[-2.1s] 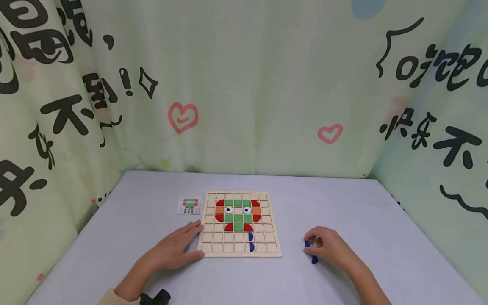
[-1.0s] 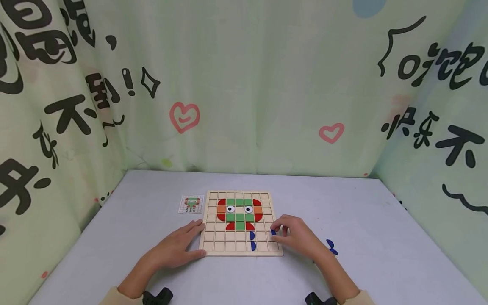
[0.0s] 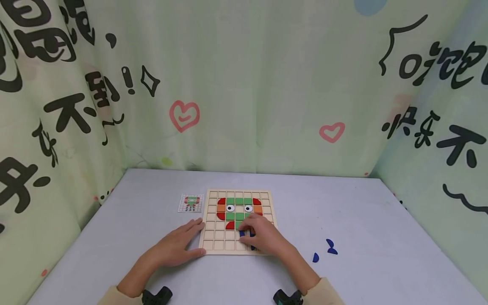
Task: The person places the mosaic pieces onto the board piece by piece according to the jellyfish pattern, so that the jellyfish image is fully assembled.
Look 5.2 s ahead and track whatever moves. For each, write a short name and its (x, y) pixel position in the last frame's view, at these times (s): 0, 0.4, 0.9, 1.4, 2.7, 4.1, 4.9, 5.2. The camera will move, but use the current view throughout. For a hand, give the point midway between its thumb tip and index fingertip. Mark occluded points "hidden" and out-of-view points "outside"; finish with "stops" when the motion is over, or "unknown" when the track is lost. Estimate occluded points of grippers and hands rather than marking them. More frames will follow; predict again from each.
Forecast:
blue semicircle mosaic piece: (316, 258) (316, 258) (316, 258) (316, 258) (311, 253) (265, 241) (244, 243) (241, 244)
right hand: (245, 233) (250, 233) (282, 234) (308, 245) (314, 252) (269, 241) (249, 243) (248, 243)

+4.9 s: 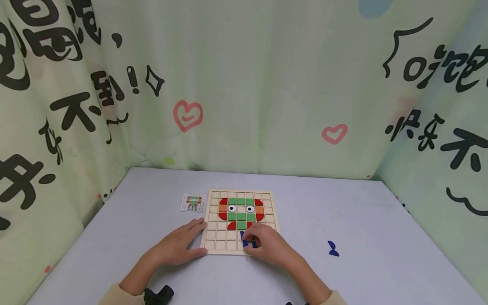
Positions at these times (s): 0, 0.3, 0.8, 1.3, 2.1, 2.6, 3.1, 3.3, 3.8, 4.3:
blue semicircle mosaic piece: (334, 253) (334, 253) (334, 253) (334, 253) (334, 253) (334, 253) (315, 244) (302, 240) (292, 236) (292, 240)
blue semicircle mosaic piece: (332, 245) (332, 245) (332, 245) (332, 245) (332, 245) (332, 245) (314, 241) (301, 236) (287, 236) (286, 238)
right hand: (250, 243) (249, 243) (259, 241) (282, 240) (322, 244) (336, 248) (317, 241) (306, 237) (296, 234) (298, 239)

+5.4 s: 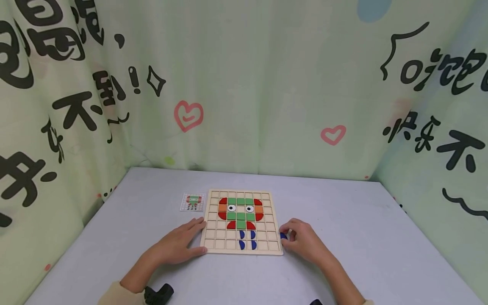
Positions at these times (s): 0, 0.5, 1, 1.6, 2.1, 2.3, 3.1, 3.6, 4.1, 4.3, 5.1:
blue semicircle mosaic piece: (282, 235) (262, 231) (245, 232) (233, 232) stops
right hand: (285, 235) (266, 231) (248, 232) (236, 232) (244, 230) (254, 229) (291, 234) stops

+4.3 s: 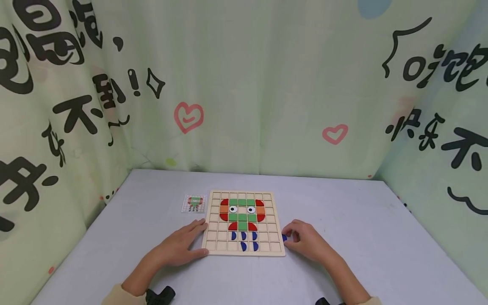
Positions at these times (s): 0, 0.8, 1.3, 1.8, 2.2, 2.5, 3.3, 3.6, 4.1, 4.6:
blue semicircle mosaic piece: (284, 238) (285, 240) (277, 236) (263, 234) (254, 237) (245, 238) (235, 244) (236, 245) (234, 246) (232, 245)
right hand: (289, 237) (291, 236) (283, 232) (268, 230) (260, 232) (252, 233) (241, 239) (241, 239) (239, 241) (237, 240)

